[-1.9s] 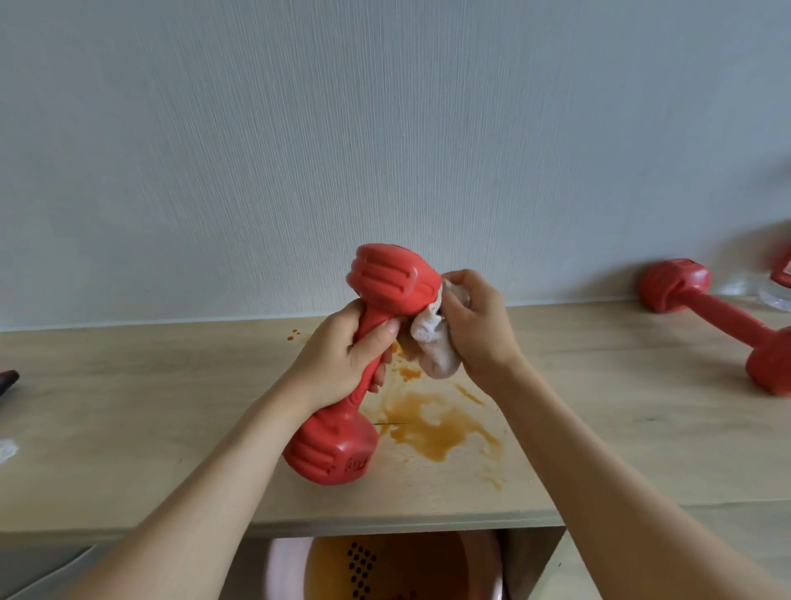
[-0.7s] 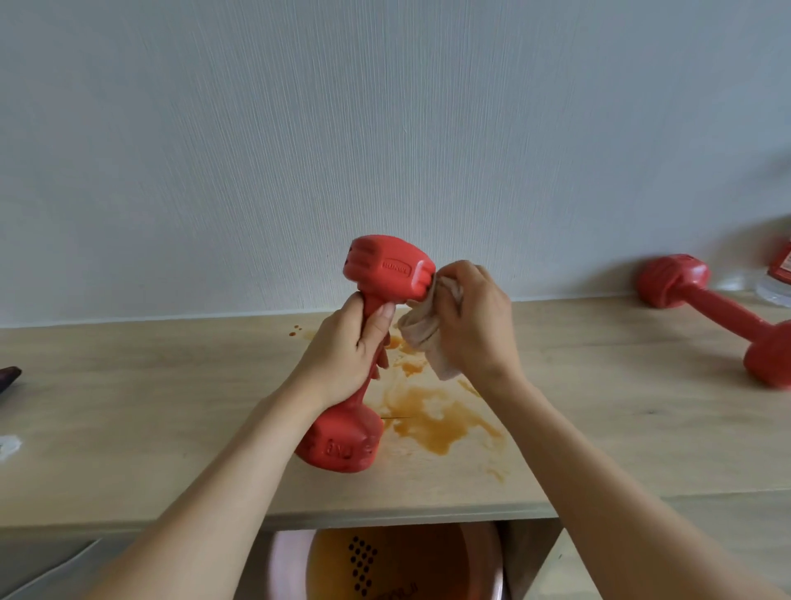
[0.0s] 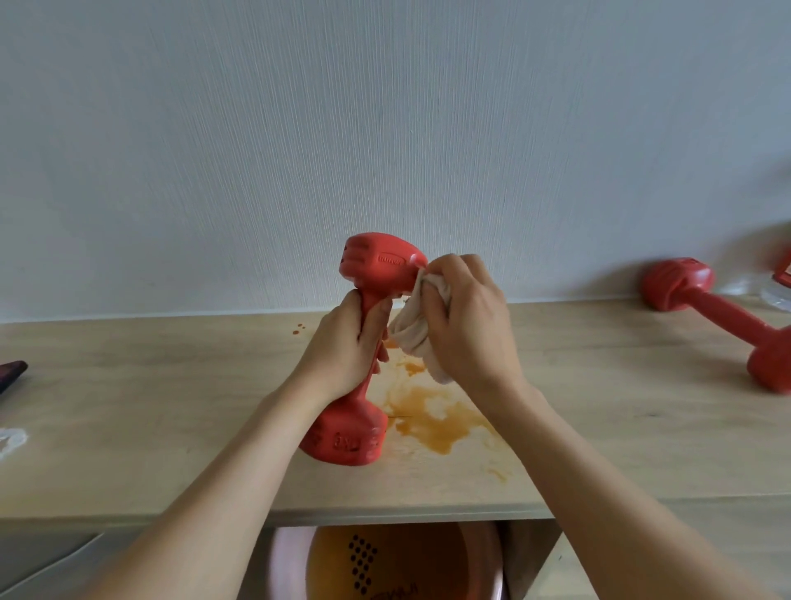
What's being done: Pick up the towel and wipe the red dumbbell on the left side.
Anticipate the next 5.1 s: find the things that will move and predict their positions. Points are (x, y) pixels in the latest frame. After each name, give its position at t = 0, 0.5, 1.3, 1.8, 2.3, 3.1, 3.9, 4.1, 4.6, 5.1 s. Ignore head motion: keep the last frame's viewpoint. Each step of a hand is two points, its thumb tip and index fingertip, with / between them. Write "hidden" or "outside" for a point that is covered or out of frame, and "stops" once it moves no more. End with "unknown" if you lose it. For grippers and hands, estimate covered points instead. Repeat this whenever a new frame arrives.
red dumbbell: (365, 346) (378, 356) (382, 356) (370, 338) (377, 349) (402, 363) (393, 345) (389, 342) stops
white towel: (420, 322) (440, 327) (452, 308) (448, 297) (487, 307) (505, 334) (511, 345) (511, 345) (470, 285) (487, 324)
left hand: (387, 294)/(385, 312) (404, 303)/(405, 324) (413, 319)/(418, 316) (420, 317)/(392, 342) (441, 347)/(414, 354) (468, 367)/(460, 348) (456, 347)/(437, 342) (453, 337)/(431, 341) (438, 319)/(427, 325) (421, 306)/(409, 315)
right hand: (431, 276)/(425, 279) (452, 284)/(441, 284) (469, 260)/(448, 260) (445, 263)/(446, 240) (477, 273)/(452, 258) (476, 280)/(468, 306) (493, 280)/(483, 318) (504, 292)/(506, 317) (489, 238)/(470, 227) (495, 279)/(481, 283)

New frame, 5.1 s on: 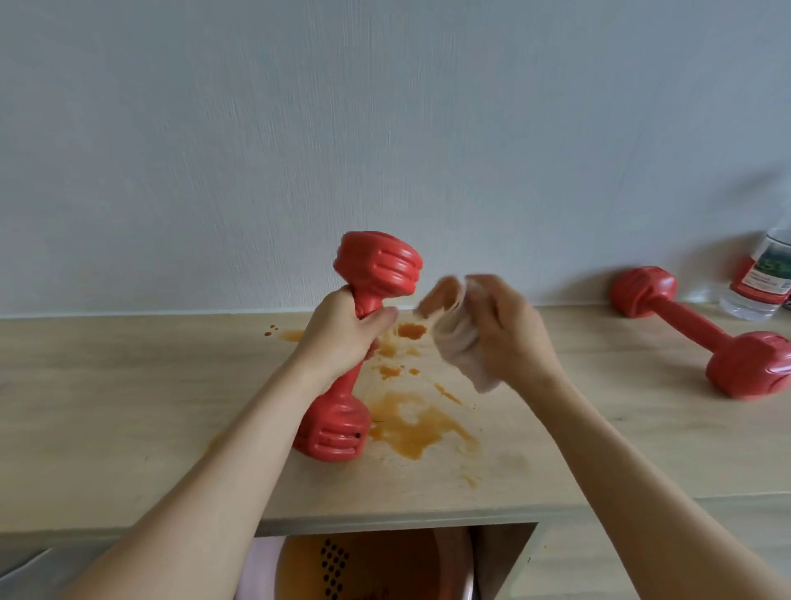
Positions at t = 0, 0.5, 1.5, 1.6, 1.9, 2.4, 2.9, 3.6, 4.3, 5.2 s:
red dumbbell: (356, 345) (359, 352) (372, 376) (372, 377) (372, 376) (371, 371) (379, 382) (363, 361) (375, 364) (363, 355)
white towel: (460, 329) (407, 284) (405, 283) (415, 292) (399, 275) (408, 280) (439, 313) (407, 271) (429, 285) (418, 282)
left hand: (395, 309)/(382, 319) (396, 346)/(398, 317) (403, 362)/(407, 351) (403, 366)/(406, 349) (401, 354)/(410, 351) (401, 360)/(405, 352) (412, 382)/(419, 356) (396, 350)/(388, 324) (410, 355)/(406, 324) (395, 343)/(387, 317)
right hand: (468, 284)/(455, 287) (390, 289)/(428, 225) (375, 306)/(402, 243) (387, 311)/(419, 249) (358, 292)/(402, 248) (370, 300)/(414, 253) (401, 332)/(437, 280) (364, 302)/(404, 237) (389, 313)/(422, 251) (378, 311)/(414, 243)

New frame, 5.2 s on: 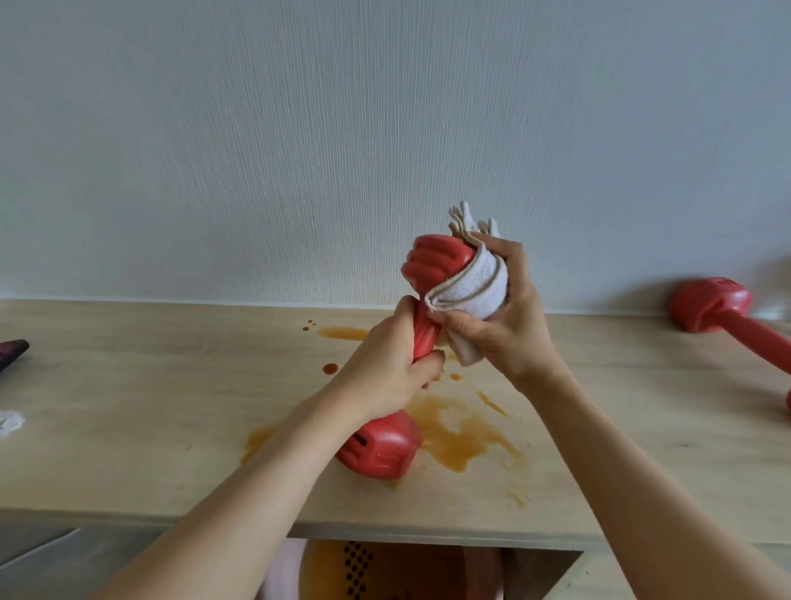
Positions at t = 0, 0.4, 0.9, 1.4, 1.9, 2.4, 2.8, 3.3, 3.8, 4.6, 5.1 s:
red dumbbell: (409, 358) (414, 358) (415, 359) (413, 360) (404, 356) (412, 368) (409, 358) (413, 365) (403, 361) (376, 359) (382, 343)
white towel: (473, 285) (469, 279) (461, 269) (464, 277) (457, 275) (477, 295) (455, 272) (490, 305) (473, 286) (490, 361) (478, 422)
left hand: (443, 348)/(436, 320) (443, 348)/(437, 320) (446, 350)/(442, 323) (441, 342)/(423, 333) (435, 342)/(425, 323) (446, 363)/(447, 337) (436, 348)/(425, 322) (449, 360)/(442, 335) (434, 356)/(429, 336) (405, 338)/(395, 334) (405, 306)/(396, 309)
right hand: (430, 313)/(470, 243) (419, 304)/(464, 238) (412, 293)/(465, 233) (416, 296)/(469, 243) (405, 300)/(451, 233) (440, 330)/(464, 255) (408, 296)/(457, 228) (452, 327)/(459, 265) (459, 257)/(443, 253) (501, 296)/(457, 324) (371, 417)/(436, 410)

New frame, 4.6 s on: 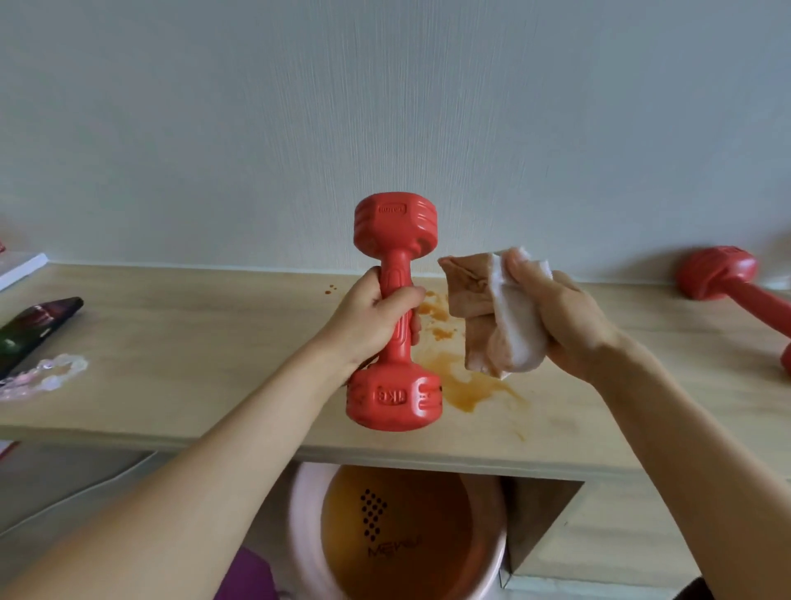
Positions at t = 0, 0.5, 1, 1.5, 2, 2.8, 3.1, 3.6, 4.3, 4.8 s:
red dumbbell: (395, 309) (402, 291) (474, 278) (568, 308) (593, 329) (569, 308) (553, 309) (564, 311) stops
white towel: (498, 310) (486, 359) (525, 310) (604, 286) (635, 280) (711, 288) (651, 250) (637, 253) (659, 264) (651, 268)
left hand: (422, 291)/(412, 288) (423, 259)/(415, 261) (496, 271)/(492, 255) (546, 328)/(539, 316) (618, 333)/(610, 340) (603, 283)/(599, 278) (584, 278)/(576, 273) (595, 263)/(593, 271) (600, 274)/(591, 273) (595, 274)/(583, 273)
right hand: (510, 251)/(469, 278) (392, 353)/(449, 351) (468, 325)/(485, 291) (578, 327)/(580, 301) (616, 294)/(603, 292) (720, 227)/(707, 246) (668, 213)/(694, 191) (673, 201)/(653, 205) (662, 227)/(662, 229) (663, 234)/(653, 233)

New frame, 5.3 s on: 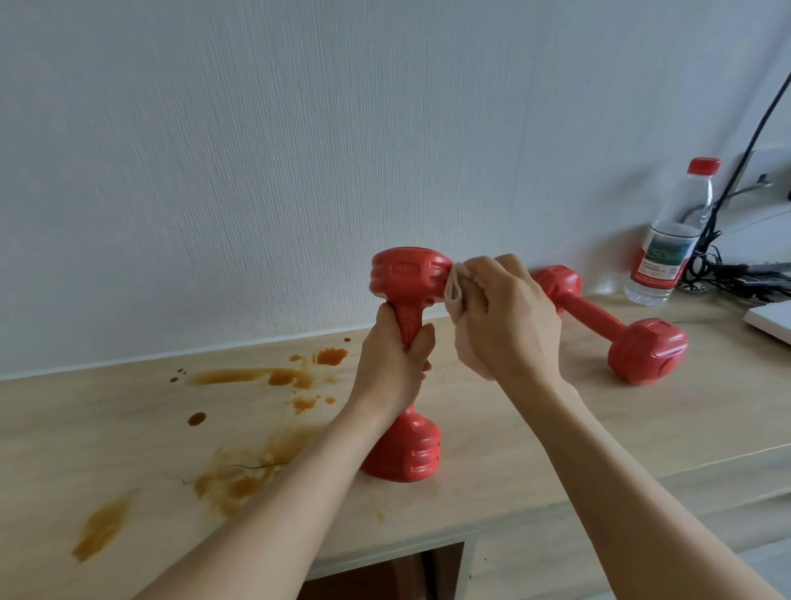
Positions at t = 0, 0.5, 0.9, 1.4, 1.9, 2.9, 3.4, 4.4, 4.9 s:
red dumbbell: (405, 361) (420, 364) (418, 365) (410, 363) (412, 365) (427, 371) (414, 369) (395, 372) (395, 373)
white towel: (467, 310) (457, 287) (435, 292) (465, 325) (442, 294) (452, 299) (481, 339) (445, 334) (460, 347)
left hand: (426, 322)/(417, 322) (450, 330)/(436, 328) (434, 341)/(434, 336) (435, 325)/(421, 321) (439, 328)/(424, 324) (458, 338)/(438, 333) (438, 333)/(428, 321) (421, 343)/(414, 334) (429, 347)/(419, 338)
right hand: (471, 272)/(460, 274) (455, 248)/(443, 261) (440, 269)/(417, 267) (472, 275)/(467, 277) (447, 262)/(436, 265) (437, 263)/(473, 256) (473, 280)/(484, 294) (435, 289)/(433, 287) (453, 300)/(451, 299)

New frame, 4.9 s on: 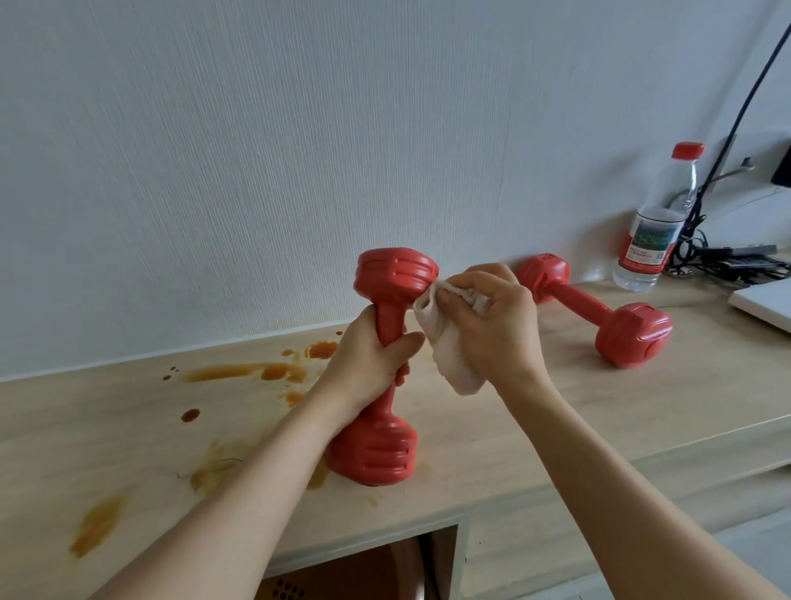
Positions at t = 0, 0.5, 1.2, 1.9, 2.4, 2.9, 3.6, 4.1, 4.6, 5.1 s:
red dumbbell: (384, 364) (380, 367) (380, 374) (381, 372) (380, 373) (383, 375) (388, 380) (369, 376) (376, 382) (382, 382)
white towel: (447, 335) (448, 333) (432, 312) (447, 330) (428, 323) (439, 319) (442, 343) (433, 339) (425, 332) (437, 327)
left hand: (418, 337)/(407, 329) (412, 336)/(406, 336) (416, 340)/(407, 348) (417, 343)/(405, 345) (406, 345)/(401, 351) (419, 349)/(406, 351) (426, 359)/(413, 366) (401, 331)/(399, 338) (403, 350)/(397, 353) (409, 355)/(407, 351)
right hand: (439, 289)/(437, 289) (446, 290)/(436, 291) (440, 268)/(433, 266) (438, 277)/(430, 287) (426, 280)/(427, 281) (435, 284)/(436, 285) (451, 295)/(441, 300) (438, 281)/(441, 293) (434, 283)/(429, 292) (438, 268)/(449, 286)

